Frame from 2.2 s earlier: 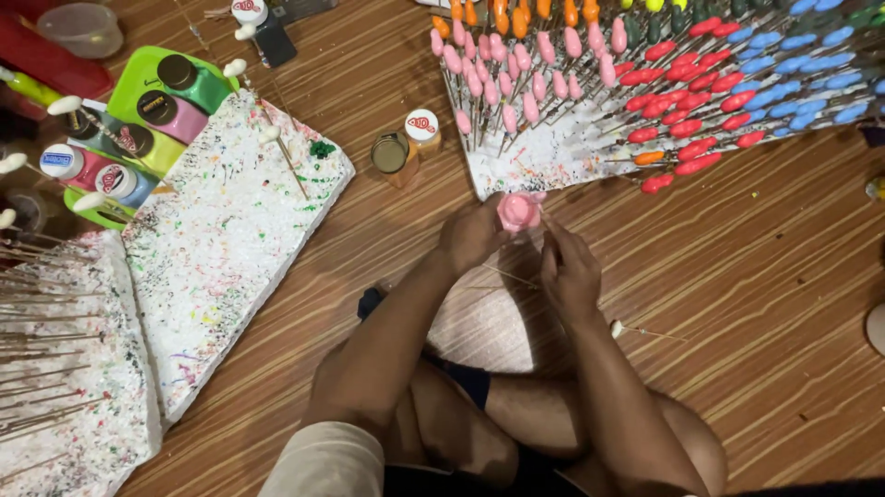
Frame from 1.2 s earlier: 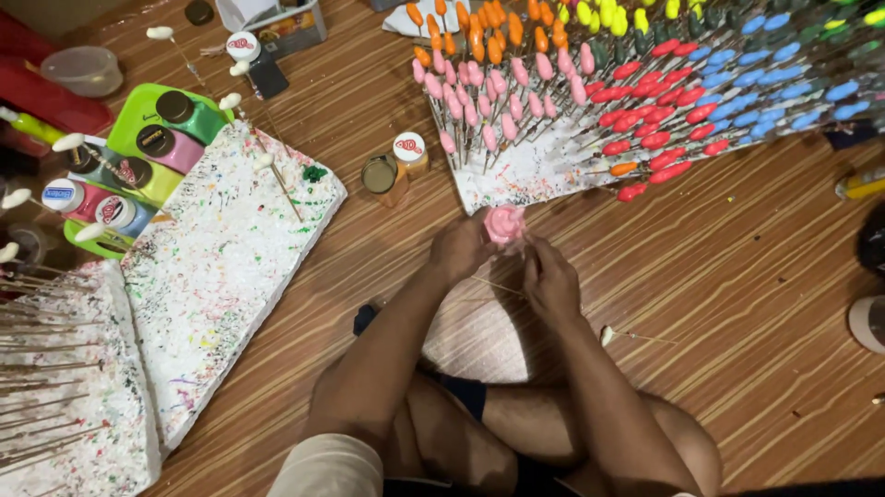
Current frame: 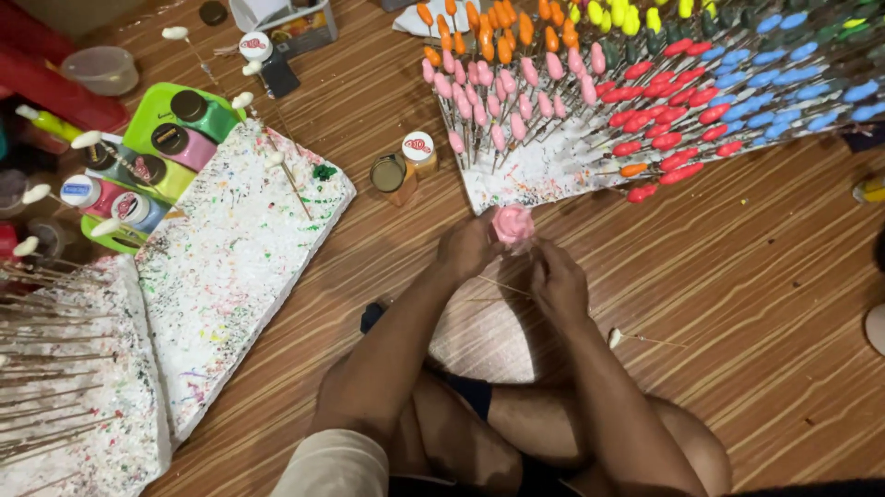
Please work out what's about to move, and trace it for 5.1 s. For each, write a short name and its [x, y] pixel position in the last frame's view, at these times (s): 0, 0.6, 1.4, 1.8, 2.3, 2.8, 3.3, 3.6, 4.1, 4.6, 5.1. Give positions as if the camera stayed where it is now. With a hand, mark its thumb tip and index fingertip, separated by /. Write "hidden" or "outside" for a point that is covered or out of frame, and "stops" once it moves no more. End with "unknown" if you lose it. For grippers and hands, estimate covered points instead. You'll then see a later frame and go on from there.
pink-coated bulb on a thin stick: [521, 231] [522, 233] [522, 232] [529, 221] [520, 230] [520, 229] [521, 225] [519, 226] [524, 215] [520, 237] [505, 222]
left hand: [501, 250]/[495, 214] [502, 251]/[493, 213] [504, 251]/[496, 213] [502, 248]/[496, 210] [501, 248]/[494, 209] [500, 247]/[494, 207] [500, 245]/[492, 207] [500, 244]/[492, 207] [528, 241]/[535, 229] [511, 249]/[520, 253] [502, 238]/[506, 241]
right hand: [539, 265]/[531, 242] [535, 263]/[530, 249] [539, 262]/[533, 241] [541, 255]/[538, 240] [532, 259]/[529, 243] [530, 255]/[527, 235] [532, 251]/[527, 231] [531, 250]/[526, 230] [534, 243]/[544, 218] [513, 297]/[515, 283] [512, 291]/[513, 285]

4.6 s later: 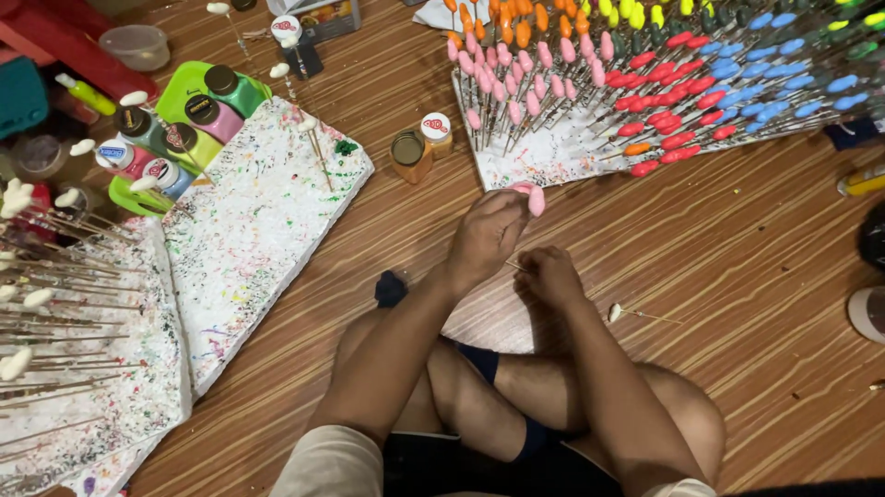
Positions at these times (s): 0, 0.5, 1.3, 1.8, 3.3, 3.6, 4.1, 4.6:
pink-coated bulb on a thin stick: [534, 202] [520, 188] [521, 163] [519, 160] [554, 200] stops
white-tipped wooden stick with colored bands: [613, 312] [613, 312] [555, 265] [620, 216] [645, 203] [654, 218] stops
left hand: [524, 212]/[532, 218] [517, 202]/[520, 207] [535, 194]/[531, 178] [520, 185]/[527, 185] [538, 208]/[552, 206] [542, 209]/[559, 208] [542, 209]/[559, 210] [536, 209]/[552, 208]
right hand: [519, 278]/[522, 264] [518, 272]/[520, 266] [555, 249]/[549, 233] [576, 199]/[563, 193] [634, 192]/[621, 184] [631, 206]/[620, 203] [622, 204]/[612, 200] [627, 195]/[620, 189]

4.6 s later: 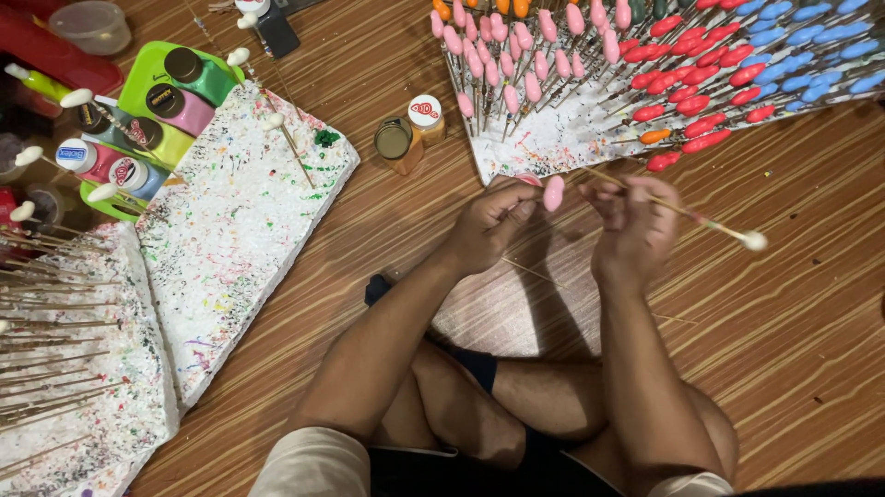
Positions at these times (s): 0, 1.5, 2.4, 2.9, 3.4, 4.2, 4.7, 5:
pink-coated bulb on a thin stick: [552, 195] [552, 198] [527, 154] [487, 103] [476, 109] [490, 102] stops
white-tipped wooden stick with colored bands: [675, 207] [651, 198] [672, 199] [661, 202] [628, 182] [625, 181] [624, 180] [622, 187]
left hand: [532, 204]/[550, 202] [542, 206]/[558, 207] [508, 181]/[529, 173] [479, 135]/[479, 120] [480, 133]/[482, 121] [487, 123]/[490, 112] stops
right hand: [638, 185]/[629, 178] [636, 193]/[622, 187] [640, 178]/[632, 165] [616, 175]/[606, 165] [588, 182]/[586, 185] [580, 181]/[578, 186] stops

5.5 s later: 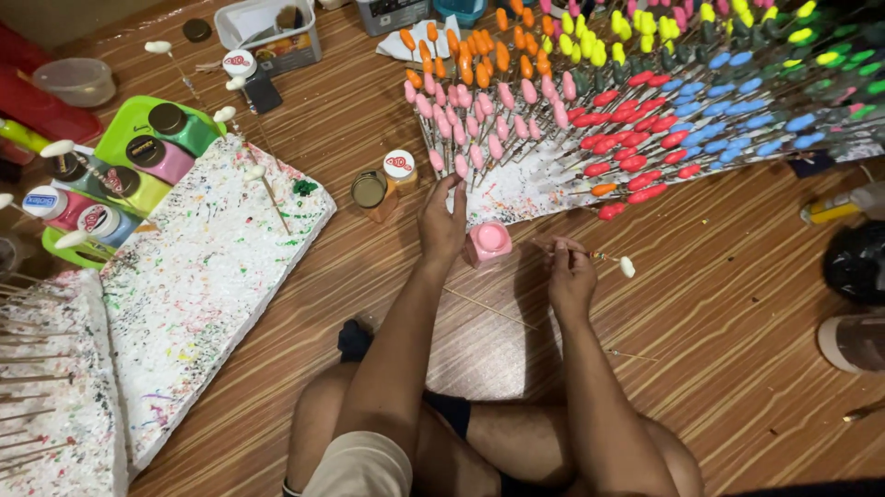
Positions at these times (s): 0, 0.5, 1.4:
white-tipped wooden stick with colored bands: [589, 254] [607, 269] [627, 288]
left hand: [459, 189]/[462, 178] [472, 217]/[463, 201] [448, 270]/[442, 250]
right hand: [561, 244]/[552, 240] [586, 254]/[577, 248] [609, 273]/[608, 264]

